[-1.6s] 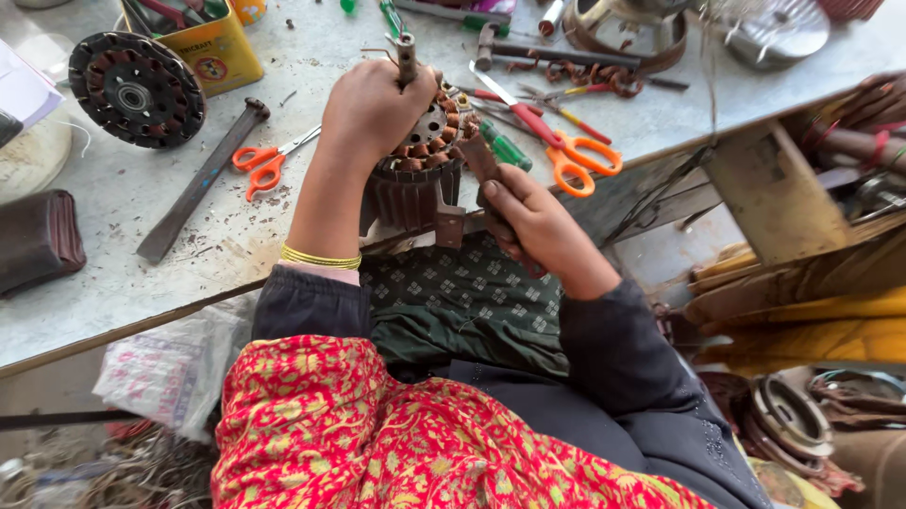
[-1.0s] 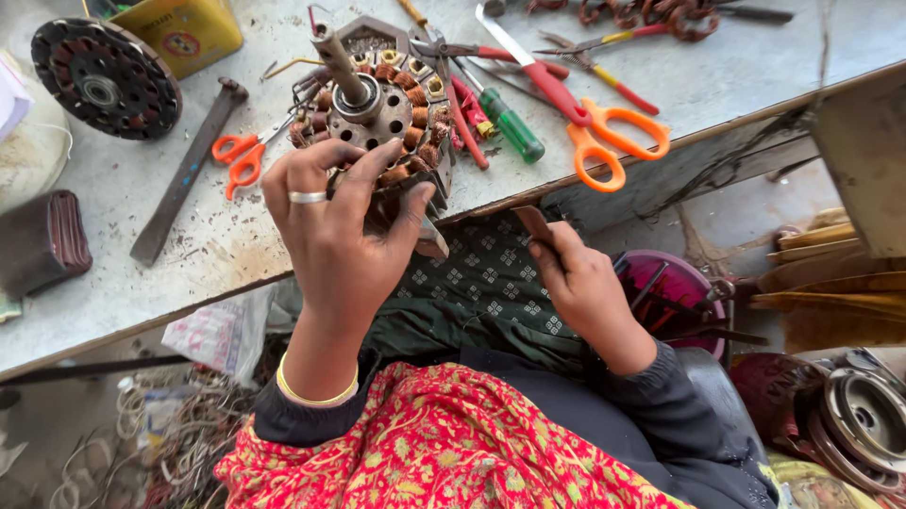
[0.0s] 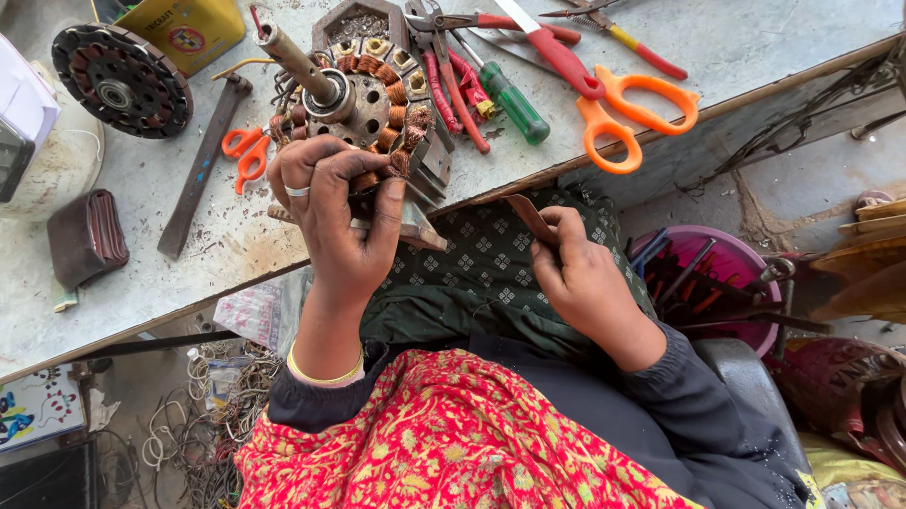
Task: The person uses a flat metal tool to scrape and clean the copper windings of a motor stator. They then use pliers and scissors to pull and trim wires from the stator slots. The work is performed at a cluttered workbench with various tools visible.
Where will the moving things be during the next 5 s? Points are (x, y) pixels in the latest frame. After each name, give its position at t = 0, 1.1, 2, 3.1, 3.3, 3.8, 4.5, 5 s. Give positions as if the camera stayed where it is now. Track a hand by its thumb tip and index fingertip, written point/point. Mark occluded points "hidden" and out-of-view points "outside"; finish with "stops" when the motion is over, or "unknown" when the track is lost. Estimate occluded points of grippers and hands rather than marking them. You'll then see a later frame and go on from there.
motor stator with copper windings and shaft: (350, 110) (384, 100) (384, 100) (360, 115) (358, 112) (362, 113) (354, 109) (362, 108)
flat rusty metal scraper: (537, 226) (556, 233) (567, 235) (571, 46) (576, 47) (600, 45) stops
large orange-handled scissors: (596, 95) (596, 95) (596, 95) (596, 95) (596, 95) (588, 97) (618, 112) (544, 249)
left hand: (400, 179)/(377, 163) (383, 84)/(342, 8) (402, 59)/outside (381, 91)/(372, 53) (380, 93)/(373, 55) (384, 91)/(374, 54) (380, 81)/(368, 49) (350, 58)/(362, 82)
right hand: (536, 247)/(545, 217) (568, 254)/(557, 228) (585, 274)/(575, 247) (584, 64)/(585, 47) (546, 80)/(559, 60) (606, 142)/(618, 94) (654, 140)/(633, 132) (599, 298)/(554, 262)

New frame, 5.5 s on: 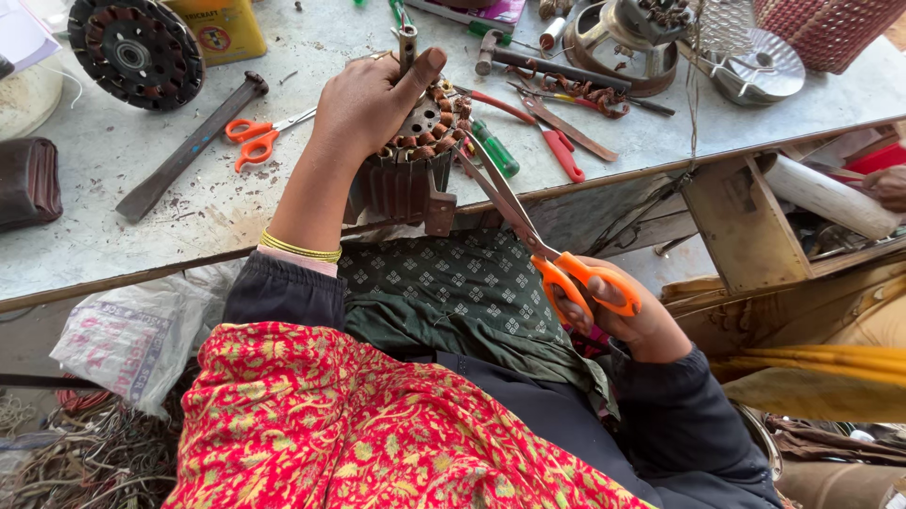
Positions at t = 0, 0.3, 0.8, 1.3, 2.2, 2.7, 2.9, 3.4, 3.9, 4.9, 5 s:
motor stator with copper windings and shaft: (416, 117) (417, 115) (421, 126) (360, 113) (225, 87) (294, 87) (336, 107) (387, 136) (394, 139) stops
large orange-handled scissors: (545, 256) (564, 246) (491, 277) (161, 389) (296, 331) (411, 298) (465, 290) (504, 274) (536, 252) (536, 241) (534, 241)
left hand: (440, 68)/(403, 104) (440, 65)/(404, 106) (443, 72)/(417, 103) (300, 126)/(309, 113) (193, 11)/(204, 77) (313, 21)/(307, 60) (368, 50)/(356, 67) (419, 78)/(390, 108) (416, 85)/(393, 117) (423, 93)/(398, 129) (421, 91)/(398, 128)
right hand: (604, 282)/(544, 281) (606, 265)/(570, 267) (507, 319)/(493, 297) (230, 408)/(223, 398) (342, 350)/(333, 351) (514, 280)/(452, 315) (553, 280)/(497, 305) (579, 286)/(543, 311) (560, 309)/(573, 291) (569, 310)/(565, 284) (572, 306)/(566, 280)

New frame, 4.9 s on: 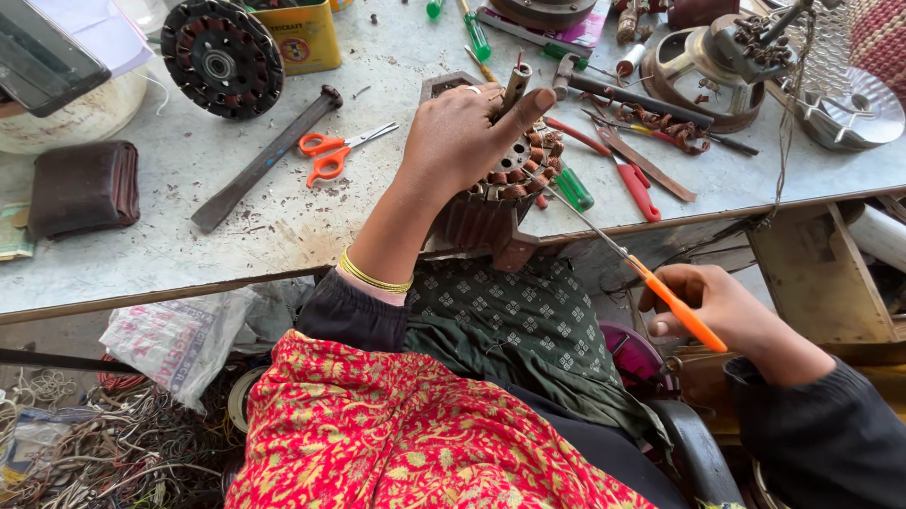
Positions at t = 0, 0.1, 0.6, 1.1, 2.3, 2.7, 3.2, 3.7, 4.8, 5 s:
large orange-handled scissors: (631, 260) (630, 260) (667, 261) (634, 300) (633, 272) (646, 280) (631, 303) (607, 304) (589, 295) (592, 294)
left hand: (548, 107)/(499, 138) (546, 106)/(500, 138) (542, 99)/(507, 132) (548, 110)/(489, 141) (542, 100)/(479, 147) (539, 98)/(484, 141) (540, 102)/(491, 141) (542, 104)/(495, 136) (555, 123)/(526, 124) (549, 116)/(522, 129)
right hand: (655, 333)/(647, 304) (660, 329)/(647, 301) (678, 323)/(696, 305) (655, 369)/(645, 355) (639, 331)/(639, 317) (668, 334)/(686, 339) (667, 342)/(640, 365) (604, 350)/(618, 357) (598, 341)/(563, 312) (602, 337)/(562, 315)

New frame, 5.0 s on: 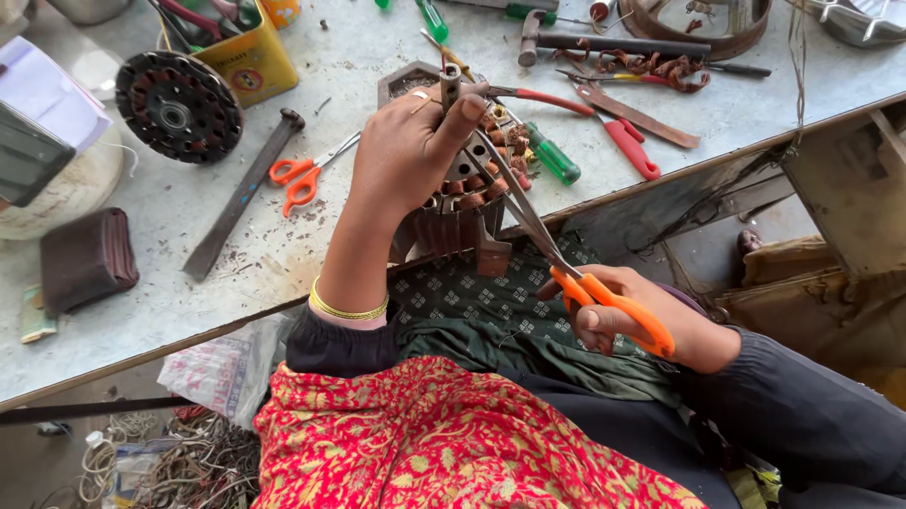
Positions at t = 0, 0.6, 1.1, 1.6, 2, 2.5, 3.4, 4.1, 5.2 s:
motor stator with copper windings and shaft: (464, 160) (497, 172) (473, 172) (453, 169) (460, 162) (473, 168) (463, 151) (443, 161) (452, 155)
large orange-handled scissors: (569, 274) (535, 292) (545, 295) (559, 296) (559, 290) (565, 286) (571, 304) (564, 326) (572, 340)
left hand: (472, 107)/(468, 118) (532, 143)/(505, 104) (476, 121)/(475, 118) (459, 112)/(469, 118) (473, 107)/(430, 151) (498, 117)/(475, 107) (484, 87)/(449, 139) (445, 88)/(435, 106) (490, 121)/(460, 118)
right hand: (580, 320)/(546, 299) (532, 350)/(523, 315) (559, 361)/(549, 313) (587, 355)/(561, 336) (555, 338)/(568, 340) (563, 333)/(568, 325) (611, 347)/(577, 343) (580, 374)/(558, 355) (595, 391)/(569, 369)

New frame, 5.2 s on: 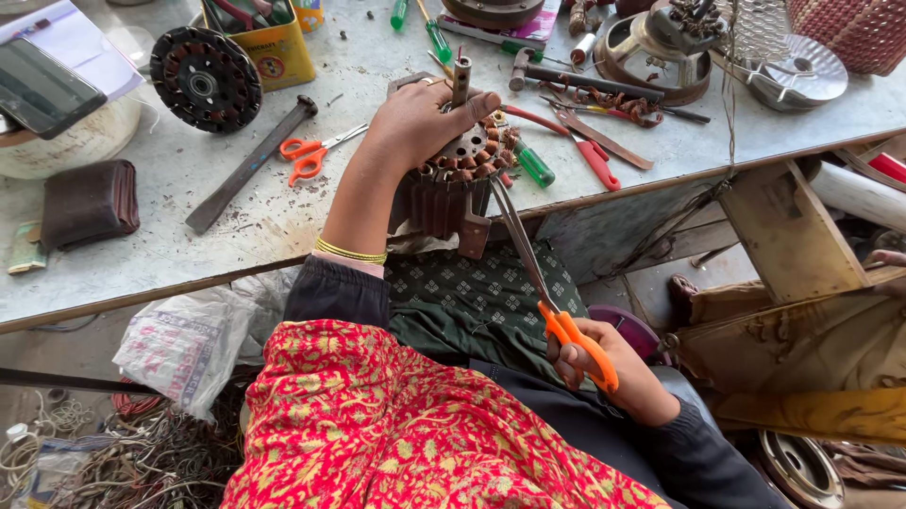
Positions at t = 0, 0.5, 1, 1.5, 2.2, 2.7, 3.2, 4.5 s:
large orange-handled scissors: (551, 310) (554, 308) (561, 305) (554, 307) (560, 299) (566, 300) (555, 299) (547, 299)
right hand: (569, 350)/(546, 340) (560, 352)/(546, 345) (573, 347)/(552, 349) (551, 345)/(539, 334) (558, 341)/(545, 340) (566, 344)/(557, 349) (553, 340)/(540, 331) (545, 342)/(538, 333)

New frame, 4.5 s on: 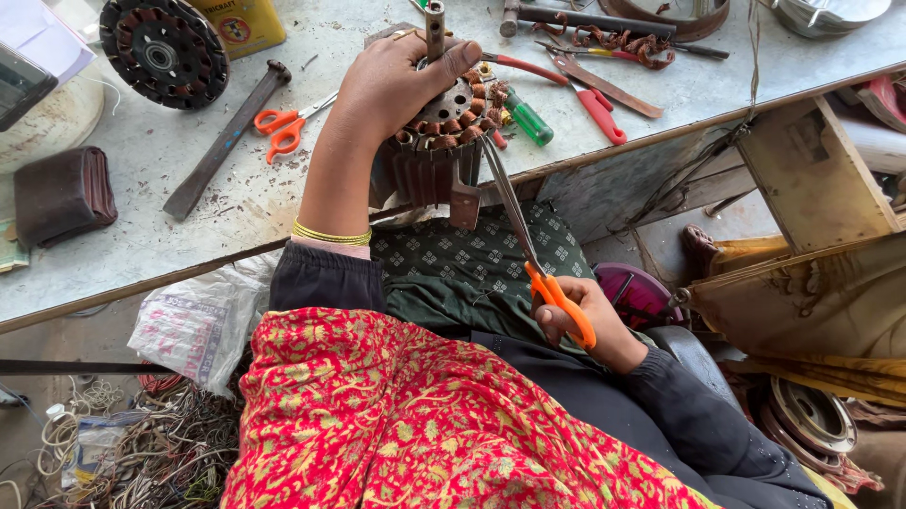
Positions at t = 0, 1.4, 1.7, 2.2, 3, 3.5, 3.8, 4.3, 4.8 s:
large orange-handled scissors: (538, 273) (531, 269) (529, 255) (539, 261) (561, 107) (551, 85) stops
pliers with yellow and red handles: (599, 52) (599, 52) (599, 52) (599, 52) (599, 52) (599, 43) (607, 49) outside (600, 42)
left hand: (479, 60)/(444, 68) (477, 54)/(448, 60) (480, 57)/(452, 59) (478, 57)/(449, 58) (475, 59)/(457, 54) (477, 55)/(458, 54) (481, 56)/(451, 66) (480, 54)/(459, 69) (484, 61)/(450, 73)
right hand: (541, 314)/(535, 304) (531, 308)/(530, 301) (519, 297)/(529, 293) (536, 305)/(540, 299) (571, 134)/(586, 113) (611, 58)/(609, 45) (603, 71)/(607, 49) outside (636, 47)/(624, 37)

